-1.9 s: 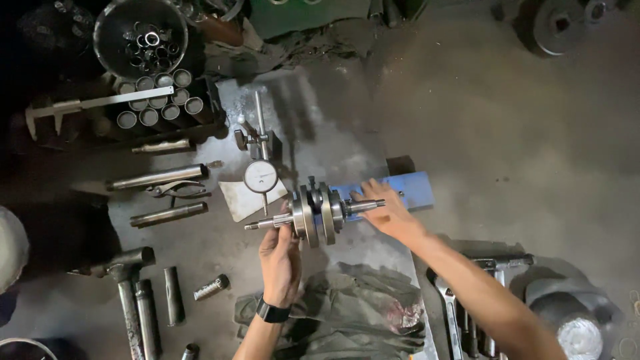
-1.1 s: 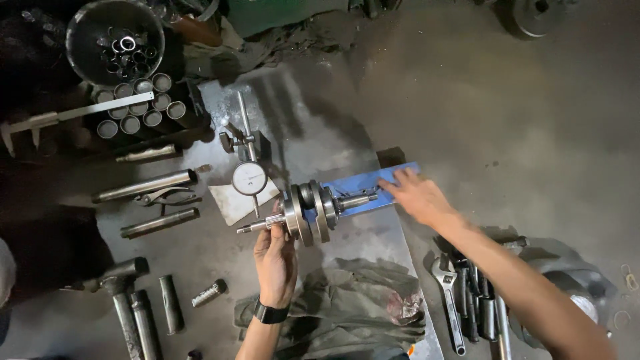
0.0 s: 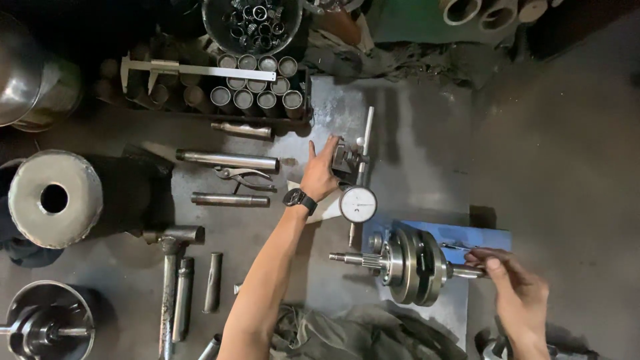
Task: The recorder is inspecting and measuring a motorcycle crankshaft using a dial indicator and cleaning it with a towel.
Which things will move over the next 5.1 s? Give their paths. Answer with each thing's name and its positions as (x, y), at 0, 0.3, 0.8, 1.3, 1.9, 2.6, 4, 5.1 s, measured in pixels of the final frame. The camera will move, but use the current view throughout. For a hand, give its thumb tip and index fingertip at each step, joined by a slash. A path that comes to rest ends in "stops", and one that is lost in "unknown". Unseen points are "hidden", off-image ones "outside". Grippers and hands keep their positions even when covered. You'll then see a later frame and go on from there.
left hand: (342, 177)/(336, 137) (342, 179)/(336, 138) (340, 190)/(329, 179) (332, 181)/(329, 176) (364, 167)/(364, 183) (328, 164)/(349, 178) (344, 179)/(337, 139) (345, 185)/(338, 142)
right hand: (490, 259)/(479, 253) (471, 261)/(464, 253) (467, 261)/(462, 253) (466, 262)/(461, 255) (465, 260)/(461, 253) (486, 257)/(467, 253) (488, 261)/(468, 267) (467, 284)/(466, 266)

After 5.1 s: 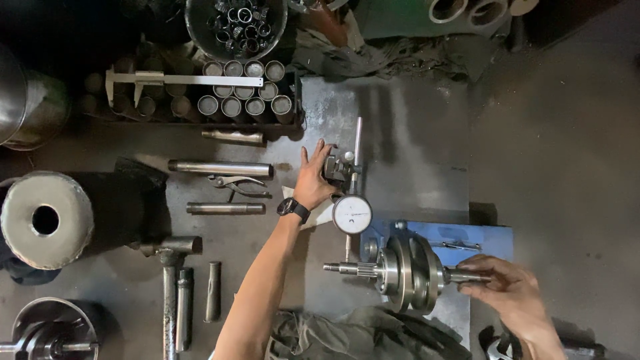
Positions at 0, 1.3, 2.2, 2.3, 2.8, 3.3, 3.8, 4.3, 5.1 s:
left hand: (339, 189)/(330, 146) (339, 189)/(331, 146) (340, 191)/(330, 146) (338, 190)/(330, 146) (339, 221)/(313, 181) (379, 296)/(360, 248) stops
right hand: (466, 287)/(464, 269) (466, 286)/(466, 265) (479, 275)/(467, 274) (474, 274)/(465, 276) (479, 278)/(465, 265) (464, 276)/(458, 273) (467, 275)/(458, 268) (461, 282)/(459, 269) (462, 274)/(457, 273)

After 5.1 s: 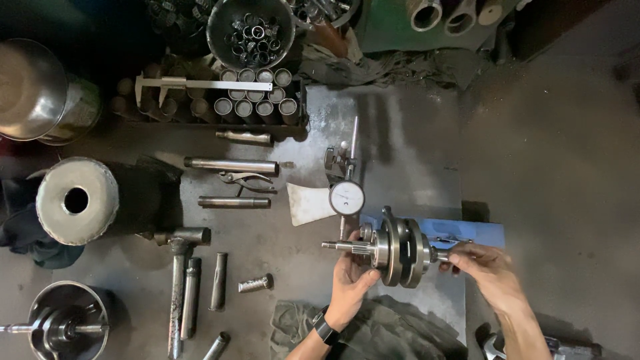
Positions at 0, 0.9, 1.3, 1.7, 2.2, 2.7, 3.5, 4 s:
steel motorcycle crankshaft: (400, 251) (401, 252) (401, 252) (397, 251) (454, 335) outside outside outside
left hand: (376, 273)/(358, 232) (377, 272)/(358, 232) (376, 271)/(357, 232) (355, 259)/(357, 254) (405, 286)/(437, 292) outside outside outside/(611, 344)
right hand: (452, 259)/(449, 259) (455, 254)/(450, 260) (448, 267)/(450, 249) (448, 266)/(448, 250) (528, 320)/(471, 288) outside/(616, 325) outside outside

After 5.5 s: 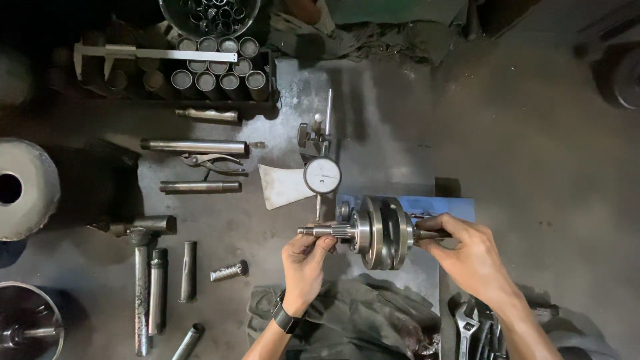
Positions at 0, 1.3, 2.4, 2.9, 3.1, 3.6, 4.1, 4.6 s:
steel motorcycle crankshaft: (382, 233) (379, 229) (378, 230) (376, 229) (376, 229) (382, 273) (485, 312) outside
left hand: (331, 238)/(334, 231) (359, 251)/(339, 209) (357, 252)/(340, 211) (357, 250)/(338, 210) (349, 249)/(333, 213) (314, 257)/(340, 243) unknown
right hand: (424, 243)/(423, 225) (431, 229)/(426, 239) (423, 241)/(425, 224) (430, 229)/(424, 233) (427, 234)/(424, 230) (442, 295)/(440, 289) (555, 346)/(489, 278) outside

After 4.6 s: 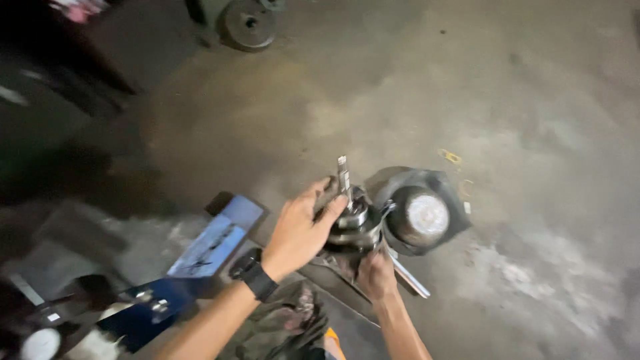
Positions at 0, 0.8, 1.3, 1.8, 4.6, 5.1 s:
steel motorcycle crankshaft: (352, 226) (437, 202) (363, 236) (171, 317) (141, 304) (141, 304)
left hand: (328, 194)/(330, 191) (262, 228)/(259, 218) (265, 266)/(265, 245) outside/(89, 353) unknown
right hand: (366, 256)/(363, 218) (427, 209)/(461, 188) (379, 256)/(384, 222) (196, 353)/(170, 256) (461, 212)/(446, 226) (479, 202)/(457, 218)

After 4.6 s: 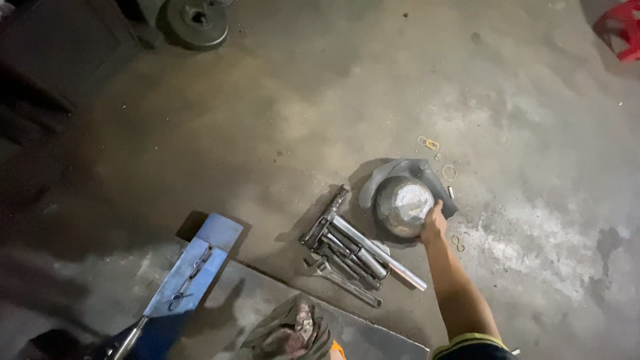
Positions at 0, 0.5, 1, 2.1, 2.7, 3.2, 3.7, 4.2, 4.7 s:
dome-shaped metal anvil block: (405, 206) (407, 206) hidden (273, 192) (272, 192) (268, 195) stops
dark gray rubber mat: (408, 194) (408, 194) (400, 199) (402, 199) (409, 201) (435, 100) (394, 170) (482, 188) (375, 194)
right hand: (442, 200)/(429, 214) (459, 187)/(438, 205) (378, 202)/(395, 174) (334, 236)/(339, 229) (432, 179)/(433, 174) (442, 96)/(457, 88) (429, 193)/(434, 190) (528, 182)/(525, 175) (396, 227)/(395, 227)

